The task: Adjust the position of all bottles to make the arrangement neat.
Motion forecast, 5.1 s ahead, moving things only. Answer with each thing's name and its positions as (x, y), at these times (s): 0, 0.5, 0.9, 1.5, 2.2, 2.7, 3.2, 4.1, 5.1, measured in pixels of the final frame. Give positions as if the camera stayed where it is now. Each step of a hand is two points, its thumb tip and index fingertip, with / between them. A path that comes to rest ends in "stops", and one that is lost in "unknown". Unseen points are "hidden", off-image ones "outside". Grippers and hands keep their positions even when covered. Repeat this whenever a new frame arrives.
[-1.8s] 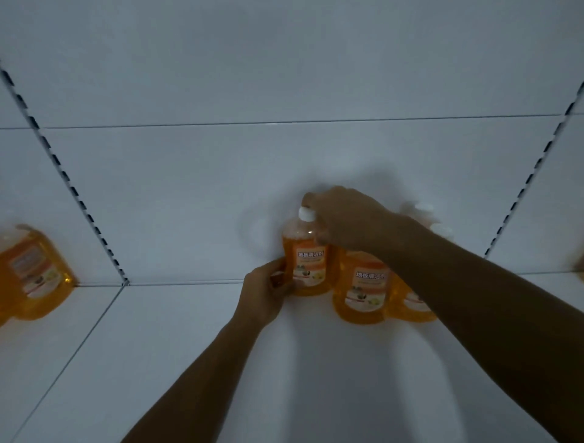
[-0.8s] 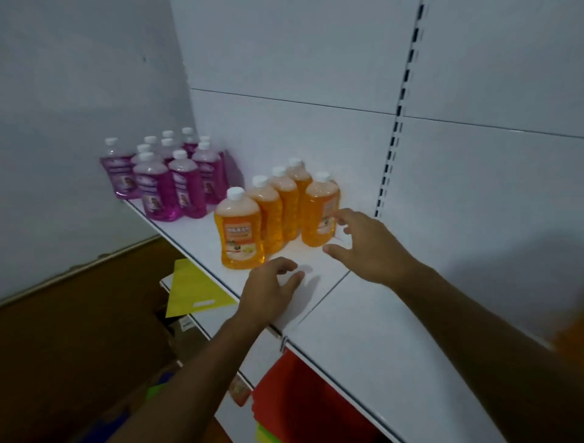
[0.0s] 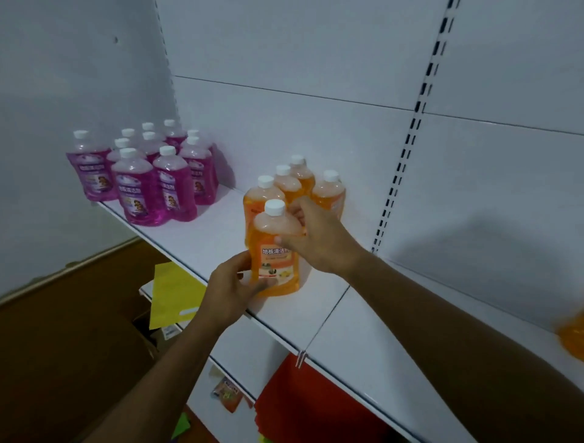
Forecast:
orange cleaner bottle: (276, 250) (505, 296) outside outside hidden hidden outside stops
orange cleaner bottle: (260, 199) (260, 199) (260, 199) (260, 199) (260, 199) (264, 221) (364, 251) (531, 298) (537, 298)
left hand: (275, 277)/(271, 257) (461, 336)/(472, 315) outside outside/(561, 337) (281, 228)/(270, 218) (270, 221)/(257, 195) (391, 247)/(358, 224) (544, 276)/(543, 258) (444, 251)/(436, 236)
right hand: (274, 235)/(283, 204) (524, 277)/(527, 230) outside outside (341, 257)/(349, 233) (262, 241)/(272, 224) (335, 277)/(365, 235) (520, 339)/(543, 314) (439, 293)/(448, 278)

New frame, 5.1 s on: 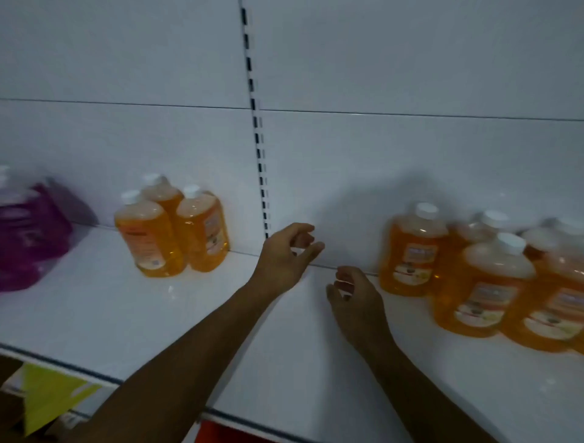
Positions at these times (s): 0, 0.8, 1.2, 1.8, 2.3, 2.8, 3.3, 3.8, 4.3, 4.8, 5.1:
orange cleaner bottle: (149, 236) (151, 236) (149, 263) (319, 290) (413, 276) stops
orange cleaner bottle: (203, 229) (203, 229) (203, 229) (203, 229) (203, 229) (203, 229) (197, 225) (216, 228) (346, 246) (360, 244) (360, 247)
left hand: (322, 243)/(315, 228) (153, 228)/(127, 204) (168, 242)/(130, 234) (309, 249)/(315, 241) (407, 263)/(398, 238) (394, 261)/(382, 235) (198, 221)/(176, 209) (217, 223)/(197, 204) (344, 243)/(338, 214) (358, 243)/(345, 213) (305, 240)/(290, 220)
right hand: (328, 283)/(335, 265) (204, 276)/(207, 264) (132, 311)/(163, 256) (307, 328)/(301, 280) (408, 320)/(423, 289) (390, 323)/(401, 302) (261, 292)/(264, 275) (258, 285)/(264, 263) (319, 298)/(334, 265) (329, 294)/(350, 261) (298, 287)/(311, 260)

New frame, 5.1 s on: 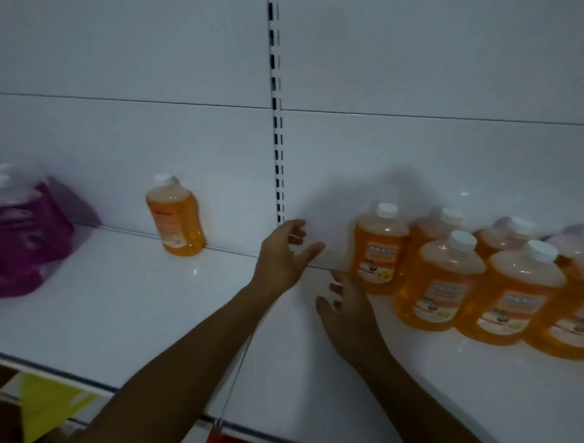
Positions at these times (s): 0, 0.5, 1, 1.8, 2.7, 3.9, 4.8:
orange cleaner bottle: (175, 216) (175, 216) (173, 220) (329, 314) (377, 271) stops
left hand: (322, 244)/(305, 223) (163, 210)/(137, 199) (191, 215)/(159, 193) (329, 267)/(331, 250) (373, 253)/(362, 223) (223, 280)/(216, 249) outside/(3, 292)
right hand: (316, 294)/(328, 265) (196, 261)/(213, 237) (173, 264)/(181, 235) (321, 355)/(306, 304) (360, 328)/(387, 289) (251, 306)/(258, 280) outside

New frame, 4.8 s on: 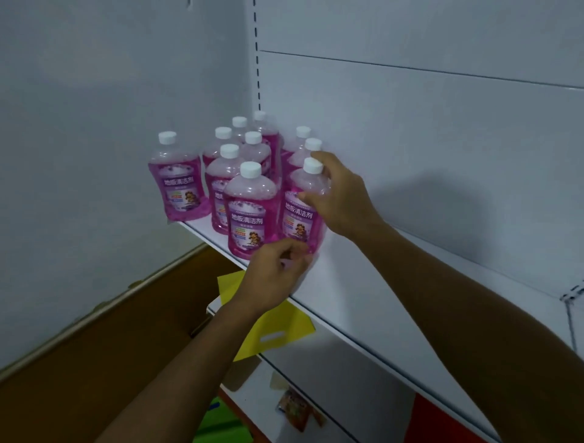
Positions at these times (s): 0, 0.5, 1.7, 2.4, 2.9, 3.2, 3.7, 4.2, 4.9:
pink cleaner bottle: (305, 206) (496, 237) (555, 223) stops
pink cleaner bottle: (252, 211) (252, 211) (252, 211) (334, 227) (528, 272) (551, 280) (542, 280) stops
pink cleaner bottle: (306, 155) (306, 155) (306, 155) (306, 155) (306, 155) (306, 155) (306, 155) (305, 180) (403, 206)
left hand: (311, 254)/(310, 252) (467, 259)/(469, 234) (299, 252)/(298, 255) (327, 250)/(323, 234) (498, 298)/(495, 268) (517, 303)/(511, 271) (422, 254)/(409, 230) (297, 220)/(287, 195) (381, 235)/(385, 218)
right hand: (297, 192)/(309, 156) (510, 222)/(529, 179) (270, 209)/(280, 171) (337, 200)/(348, 165) (544, 251)/(572, 205) (571, 270)/outside (466, 204)/(485, 175) (301, 175)/(315, 151) (406, 182)/(425, 184)

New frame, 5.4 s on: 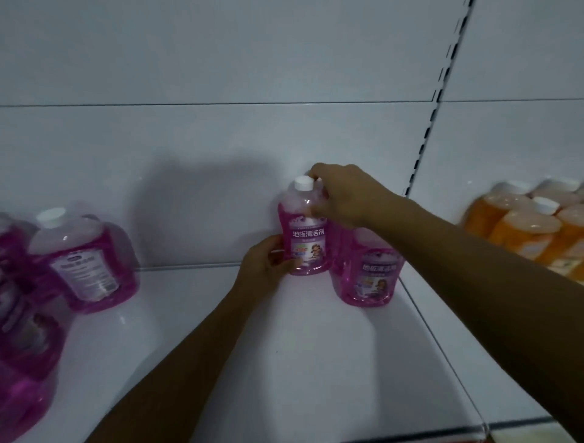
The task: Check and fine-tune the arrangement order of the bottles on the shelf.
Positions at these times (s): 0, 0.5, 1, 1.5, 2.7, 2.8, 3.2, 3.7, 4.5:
pink cleaner bottle: (305, 228) (308, 237) (304, 215) stops
pink cleaner bottle: (80, 261) (80, 261) (80, 261) (70, 273) (322, 263) (320, 263) (316, 265) (301, 275) (301, 275)
left hand: (304, 260)/(297, 241) (301, 260)/(287, 240) (145, 317)/(133, 310) (131, 313)/(101, 287) (308, 277)/(300, 252) (304, 275)/(299, 251) (299, 278)/(294, 249) (161, 332)/(164, 323) (31, 399)/outside
right hand: (303, 209)/(308, 182) (306, 213)/(317, 176) (107, 250)/(119, 207) (80, 249)/(95, 215) (305, 238)/(313, 207) (303, 235)/(312, 205) (301, 234)/(307, 205) (97, 301)/(101, 250) outside/(15, 298)

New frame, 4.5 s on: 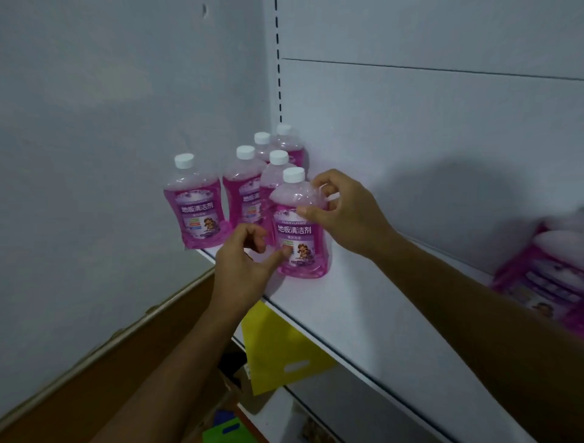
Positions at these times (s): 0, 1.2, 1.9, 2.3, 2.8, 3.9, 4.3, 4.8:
pink cleaner bottle: (298, 225) (493, 223) (451, 214) stops
pink cleaner bottle: (275, 175) (275, 175) (275, 175) (283, 201) (401, 215) (461, 238) stops
left hand: (289, 248)/(269, 242) (460, 257)/(453, 239) (302, 237)/(301, 244) (285, 239)/(271, 215) (390, 248)/(384, 219) (425, 266)/(411, 230) (292, 232)/(288, 227) (261, 232)/(256, 222)
right hand: (295, 205)/(310, 186) (515, 204)/(531, 184) (298, 192)/(305, 154) (275, 197)/(278, 169) (395, 195)/(413, 152) (435, 208)/(462, 160) (279, 194)/(290, 160) (244, 192)/(258, 156)

